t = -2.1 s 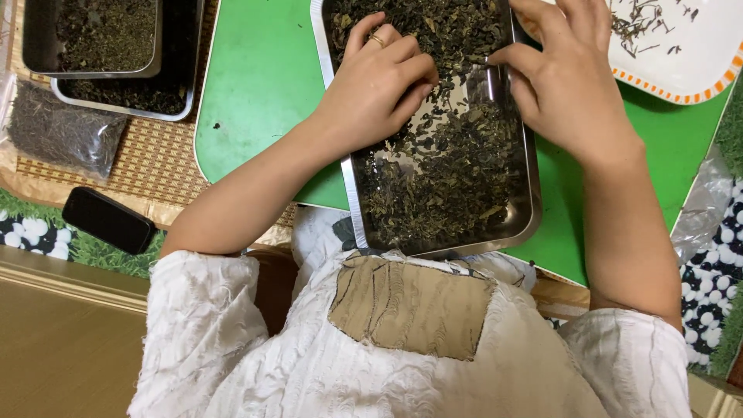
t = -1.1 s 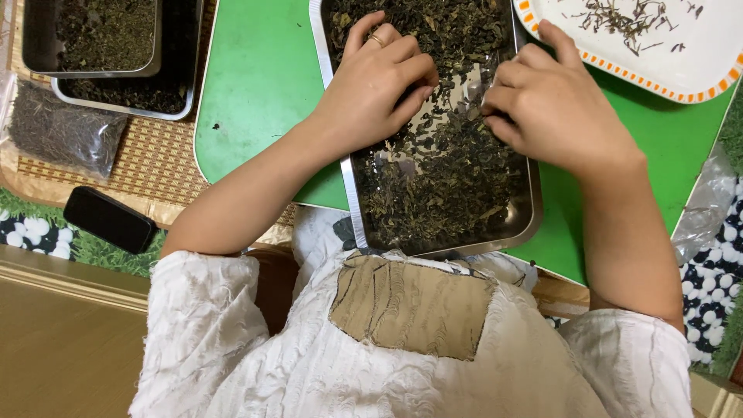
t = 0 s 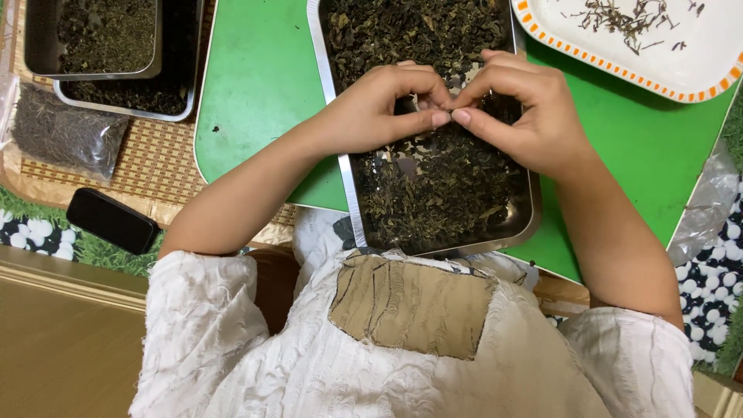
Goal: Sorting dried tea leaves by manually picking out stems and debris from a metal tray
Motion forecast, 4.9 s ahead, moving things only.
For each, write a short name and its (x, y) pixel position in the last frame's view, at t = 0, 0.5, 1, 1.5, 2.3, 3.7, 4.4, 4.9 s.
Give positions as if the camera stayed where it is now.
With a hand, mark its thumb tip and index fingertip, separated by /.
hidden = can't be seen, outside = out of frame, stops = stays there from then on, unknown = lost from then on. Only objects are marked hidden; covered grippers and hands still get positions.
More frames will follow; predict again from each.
small dried tea stem: (450, 109) (448, 105) (461, 99) (482, 91) hidden hidden hidden hidden
left hand: (451, 122)/(446, 119) (447, 106)/(439, 115) (442, 103)/(445, 118) (439, 106)/(439, 120) (441, 91)/(445, 104) (421, 50)/(440, 45) (407, 25)/(424, 19) (409, 31)/(426, 29)
right hand: (452, 112)/(460, 109) (446, 112)/(458, 101) (465, 96)/(470, 99) (485, 86)/(492, 91) (529, 47)/(542, 35) (611, 32)/(603, 17) (467, 106)/(464, 92) (471, 80)/(476, 91)

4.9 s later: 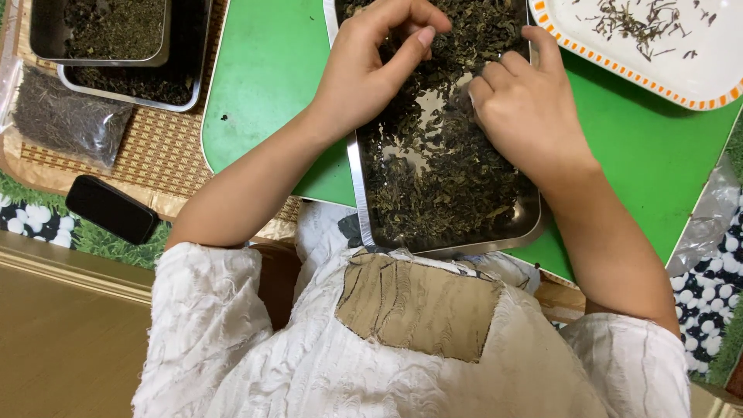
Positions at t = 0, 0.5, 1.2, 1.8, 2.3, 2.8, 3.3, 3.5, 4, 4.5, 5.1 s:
left hand: (428, 31)/(445, 30) (426, 23)/(445, 24) (436, 11)/(416, 30) (436, 20)/(451, 16) (435, 35)/(449, 35) (438, 42)/(448, 42) (439, 42)/(447, 44) stops
right hand: (483, 83)/(488, 94) (626, 11)/(630, 19) (480, 85)/(491, 95) (524, 76)/(524, 74) (603, 38)/(594, 25) (538, 109)/(527, 106) (526, 116)/(513, 121) (516, 105)/(504, 94) (519, 93)/(502, 79) (492, 67)/(479, 54) (489, 76)/(486, 65)

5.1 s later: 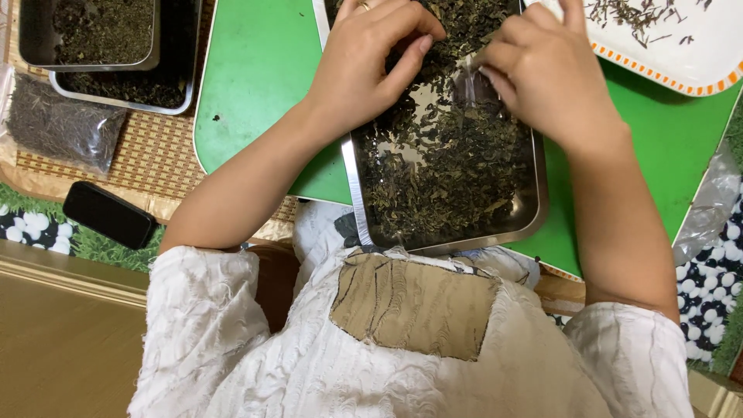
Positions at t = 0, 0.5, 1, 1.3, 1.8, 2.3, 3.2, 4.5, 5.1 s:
small dried tea leaf with stem: hidden hidden hidden hidden hidden (471, 62) (457, 85) (456, 70) (453, 79)
left hand: (425, 41)/(434, 42) (426, 40)/(434, 42) (425, 41)/(433, 43) (425, 44)/(433, 46) (426, 43)/(435, 43) (429, 61)/(434, 64) (449, 91)/(450, 83) (446, 81)/(444, 73) (445, 86)/(436, 85)
right hand: (480, 70)/(478, 59) (480, 61)/(491, 73) outside/(650, 9) (560, 9)/outside (470, 44)/(478, 44) (477, 59)/(484, 58) (467, 86)/(465, 82) (466, 58)/(469, 59) (463, 75)/(470, 75)

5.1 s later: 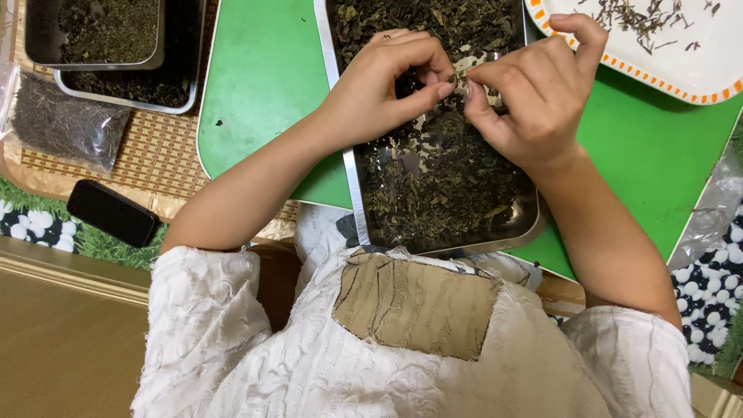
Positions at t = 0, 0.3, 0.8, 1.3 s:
left hand: (450, 86)/(441, 85) (446, 91)/(432, 91) (432, 97)/(418, 96) (438, 90)/(417, 95)
right hand: (469, 75)/(476, 75) (477, 72)/(485, 75) (462, 96)/(465, 90) (466, 87)/(472, 85)

